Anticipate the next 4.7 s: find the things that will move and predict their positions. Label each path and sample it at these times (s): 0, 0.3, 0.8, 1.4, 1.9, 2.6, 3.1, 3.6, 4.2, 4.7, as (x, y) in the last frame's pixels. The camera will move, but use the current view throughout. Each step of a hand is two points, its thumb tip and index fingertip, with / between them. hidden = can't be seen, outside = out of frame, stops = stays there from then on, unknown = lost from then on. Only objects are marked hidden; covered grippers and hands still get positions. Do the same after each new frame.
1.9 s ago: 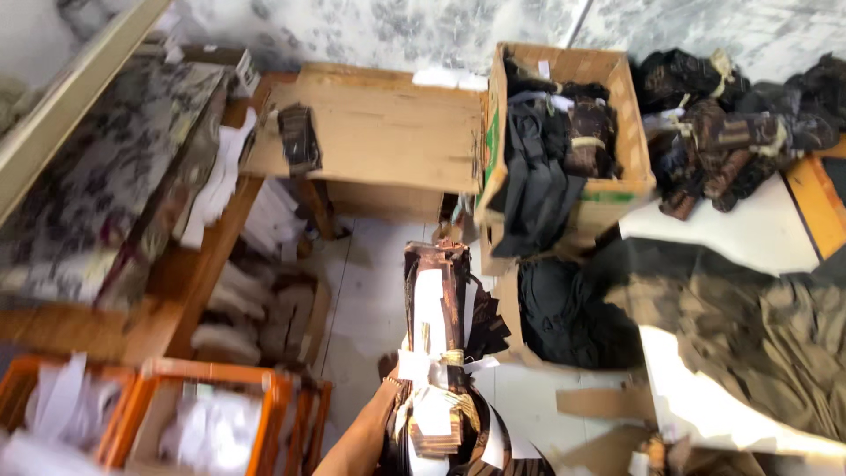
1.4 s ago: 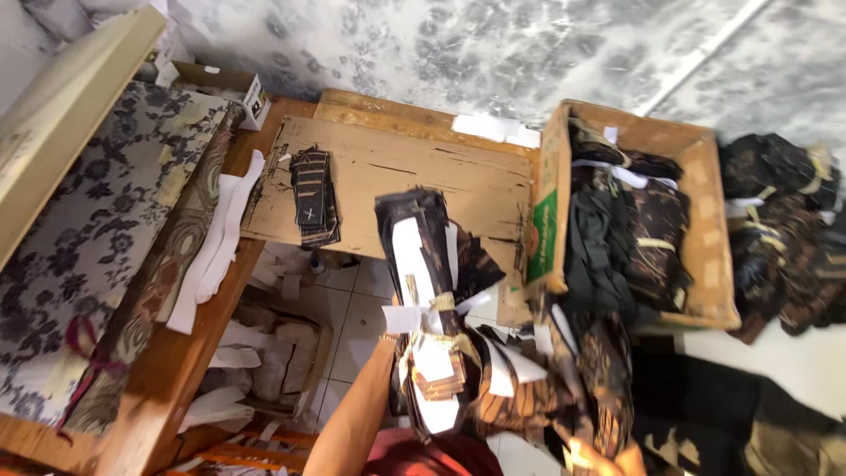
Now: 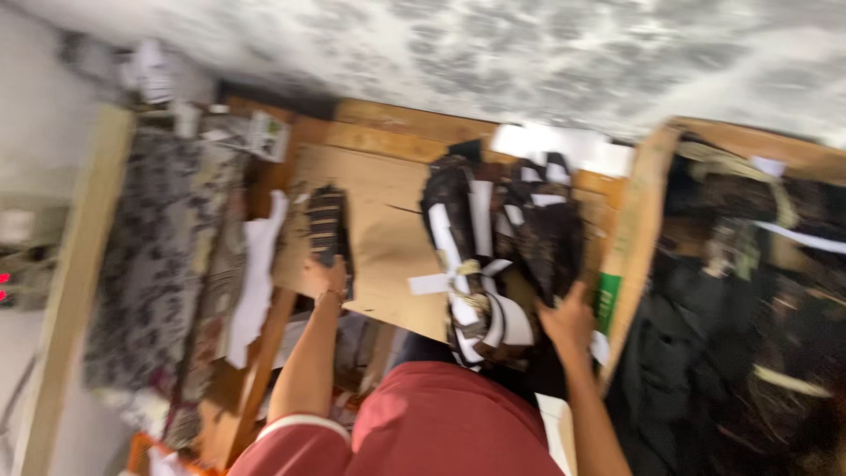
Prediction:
small stack of brown-striped dark fabric: (328, 235) (332, 246) (338, 247) (355, 219) (374, 185) (751, 247) (774, 195) (792, 195) stops
right hand: (538, 301)/(581, 286) (539, 306)/(586, 288) (537, 304)/(583, 286) (539, 298)/(585, 289) (456, 264)/(445, 266) (844, 247)/outside (812, 203)/(838, 196) (816, 244)/outside (469, 313)/(498, 274) (465, 298)/(480, 281)

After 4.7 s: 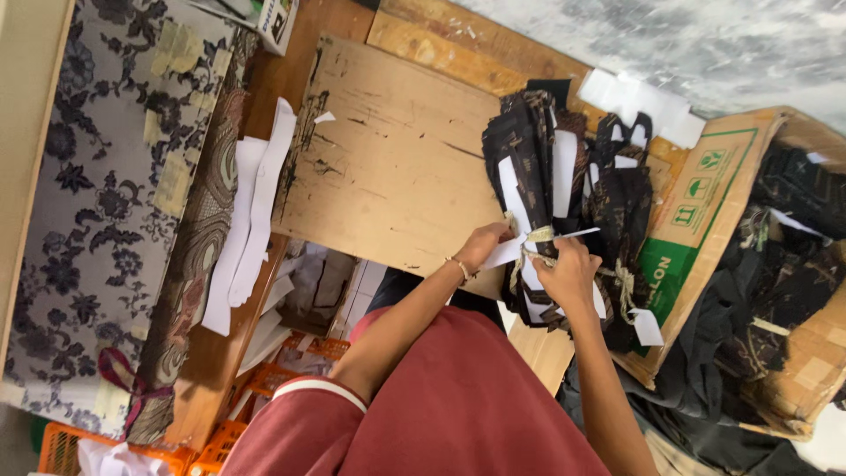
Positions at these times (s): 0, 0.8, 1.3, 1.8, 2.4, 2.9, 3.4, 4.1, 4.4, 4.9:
dark fabric bundle with white strips and cream tie: (525, 212) (479, 202) (405, 177) (404, 159) (400, 163) (396, 135) (388, 135) (382, 146) stops
thick bundle of black fabric pieces: (566, 205) (566, 205) (566, 205) (566, 205) (566, 205) (566, 205) (543, 212) (547, 213) (565, 216) (516, 200)
long patterned fabric stack with white collar strips: hidden (573, 213) (573, 213) (573, 213) (573, 213) (573, 213) (560, 210) (567, 216) (560, 209) (544, 192)
black fabric tie strip: hidden hidden (565, 229) (565, 229) (565, 229) (565, 229) (555, 232) (579, 223) (569, 219) (545, 210)
small white paper tag: hidden hidden (582, 233) (582, 233) (582, 233) (582, 233) hidden hidden hidden (558, 221)
left hand: (505, 220)/(515, 236) (475, 209)/(486, 202) (390, 149)/(410, 164) (387, 142)/(407, 167) (387, 142)/(405, 171) (380, 122)/(370, 100) (418, 208)/(370, 169) (442, 218)/(411, 182) (542, 280)/(535, 252) (508, 271)/(502, 233)
right hand: (534, 260)/(551, 243) (483, 255)/(503, 229) (445, 244)/(435, 225) (455, 259)/(452, 247) (425, 279)/(443, 236) (401, 261)/(410, 240) (527, 245)/(579, 225) (554, 236)/(549, 228) (571, 234)/(553, 235) (522, 228)/(532, 202)

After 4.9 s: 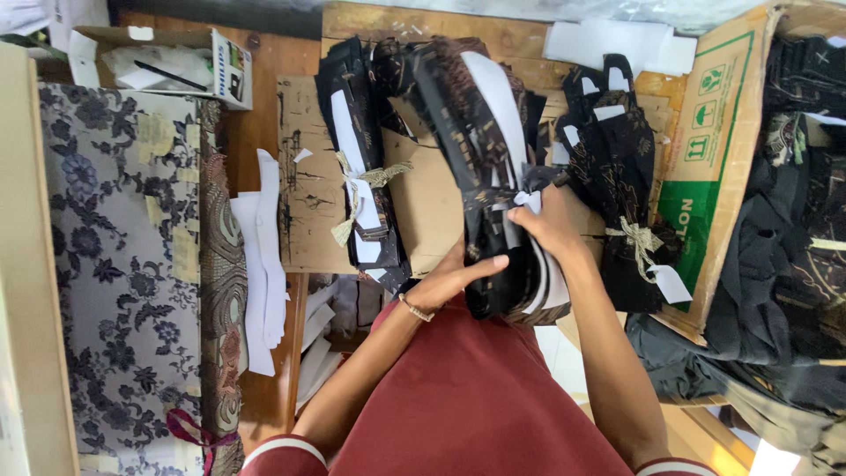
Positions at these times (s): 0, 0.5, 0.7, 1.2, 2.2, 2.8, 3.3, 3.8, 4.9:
thick bundle of black fabric pieces: (496, 185) (468, 169) stops
long patterned fabric stack with white collar strips: (516, 172) (478, 171) stops
black fabric tie strip: (516, 192) (473, 188) (475, 190) (471, 188) (471, 188) (471, 188) (471, 188) (471, 188) (479, 186)
small white paper tag: (527, 201) (487, 191) (490, 192) (484, 189) (484, 189) (484, 189) (484, 189) (484, 189) (488, 195)
left hand: (502, 261)/(492, 222) (469, 235)/(455, 228) (467, 239)/(443, 232) (464, 242)/(435, 228) (464, 243)/(435, 233) (465, 246)/(445, 234) (456, 231)/(439, 219) (466, 204)/(447, 185) (472, 209)/(460, 187)
right hand: (512, 211)/(519, 181) (481, 242)/(514, 202) (486, 233)/(525, 195) (485, 235)/(493, 227) (494, 242)/(497, 237) (498, 235)/(509, 202) (481, 247)/(504, 203) (500, 211)/(518, 177) (506, 198)/(512, 194)

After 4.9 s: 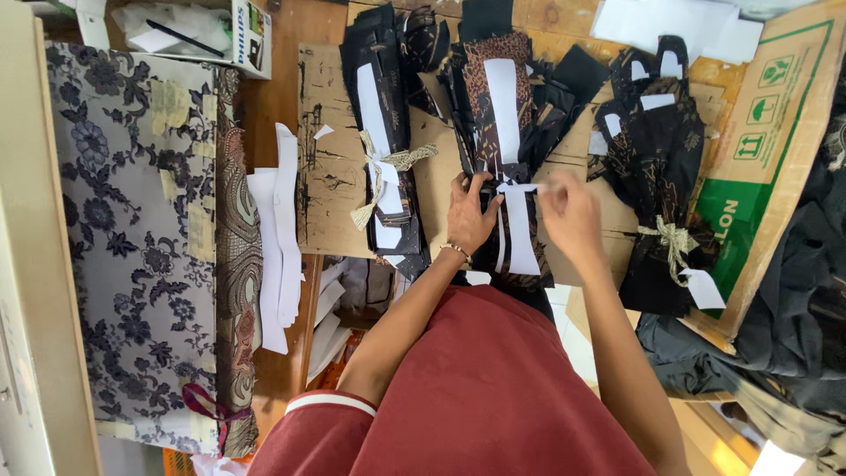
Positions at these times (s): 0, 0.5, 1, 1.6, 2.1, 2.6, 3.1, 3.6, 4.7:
dark patterned fabric bundle with cream bow and tag: (658, 175) (658, 175) (658, 175) (658, 175) (658, 175) (663, 167) (675, 181) (709, 185) (694, 195)
black fabric tie strip: (513, 177) (513, 172) (525, 186) (532, 203) (532, 197) (516, 190) (501, 183) stops
left hand: (500, 198)/(489, 175) (501, 199)/(497, 181) (497, 199)/(494, 187) (502, 215)/(509, 199) (516, 199)/(510, 190) (517, 201)/(518, 181) (611, 266)/(594, 226) (710, 336)/(684, 279) (713, 324)/(675, 300)
right hand: (540, 191)/(546, 187) (523, 175)/(527, 174) (541, 191)/(542, 192) (539, 219)/(542, 220) (539, 203)/(536, 219) (623, 218)/(682, 177) (662, 221)/(655, 211) (692, 212)/(664, 221) (661, 228)/(700, 191)

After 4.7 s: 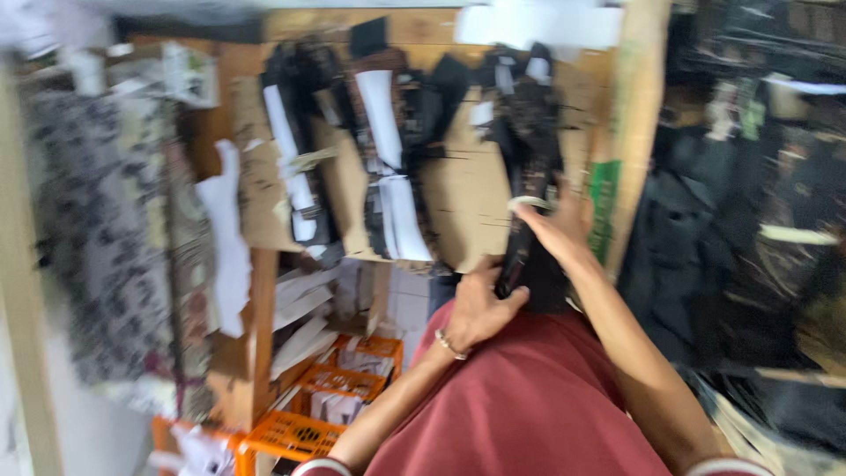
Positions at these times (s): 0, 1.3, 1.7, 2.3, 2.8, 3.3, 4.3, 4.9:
dark patterned fabric bundle with cream bow and tag: (531, 172) (308, 148) (292, 145) stops
black fabric tie strip: (387, 177) (387, 177) (410, 177) (427, 185) (421, 174) (426, 176) (437, 179) (437, 179)
small white paper tag: (348, 172) (348, 172) (348, 172) (348, 172) (348, 172) (381, 178) (314, 168) (312, 176)
left hand: (530, 290)/(510, 272) (293, 228)/(286, 210) (308, 207)/(291, 181) (398, 197)/(392, 169) (397, 198)/(400, 173) (402, 191)/(406, 174) (306, 162)/(305, 159) (376, 205)/(375, 188)
right hand: (514, 207)/(559, 171) (389, 166)/(400, 144) (420, 177)/(424, 176) (439, 190)/(436, 195) (445, 178)/(441, 180) (414, 193)/(412, 176) (432, 199)/(465, 177) (392, 212)/(429, 163)

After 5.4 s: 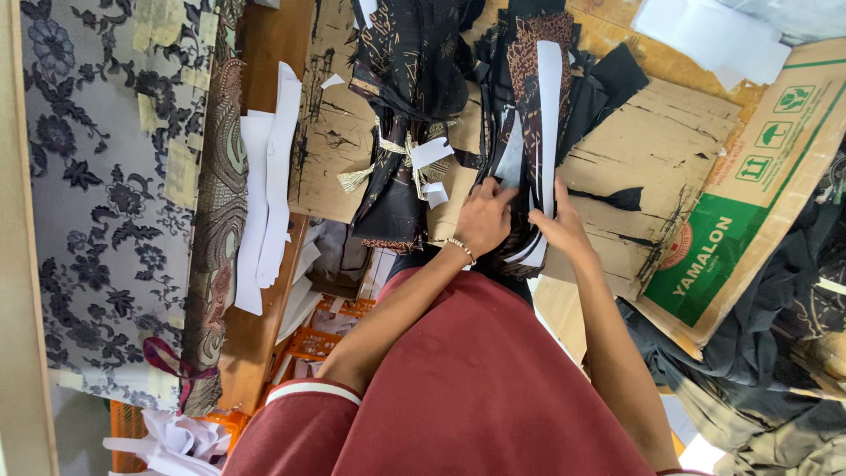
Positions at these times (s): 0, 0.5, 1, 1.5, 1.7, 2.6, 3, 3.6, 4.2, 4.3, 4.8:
long patterned fabric stack with white collar strips: (545, 145) (556, 138) (599, 159) (730, 200) (728, 222) (639, 191) (645, 194) (680, 184) stops
short dark fabric stack with pale rectangular lining: (509, 156) (509, 156) (509, 156) (509, 156) (509, 156) (509, 156) (521, 162) (604, 229) (664, 226) (652, 228) (665, 230)
left hand: (507, 210)/(516, 190) (524, 234)/(546, 204) (617, 164)/(597, 160) (762, 182)/(765, 178) (771, 183)/(784, 185) (570, 121)/(585, 80) (524, 139)/(527, 96) (596, 224)/(603, 199) (652, 199)/(654, 169) (632, 204)/(635, 181) (507, 225)/(504, 196)
right hand: (530, 215)/(557, 172) (542, 214)/(568, 177) (606, 245)/(623, 199) (652, 298)/(678, 256) (644, 321)/(638, 298) (606, 284)/(634, 266) (597, 283)/(630, 267) (548, 248)/(568, 223) (634, 252)/(645, 235) (621, 247)/(636, 231) (615, 213)/(642, 190)

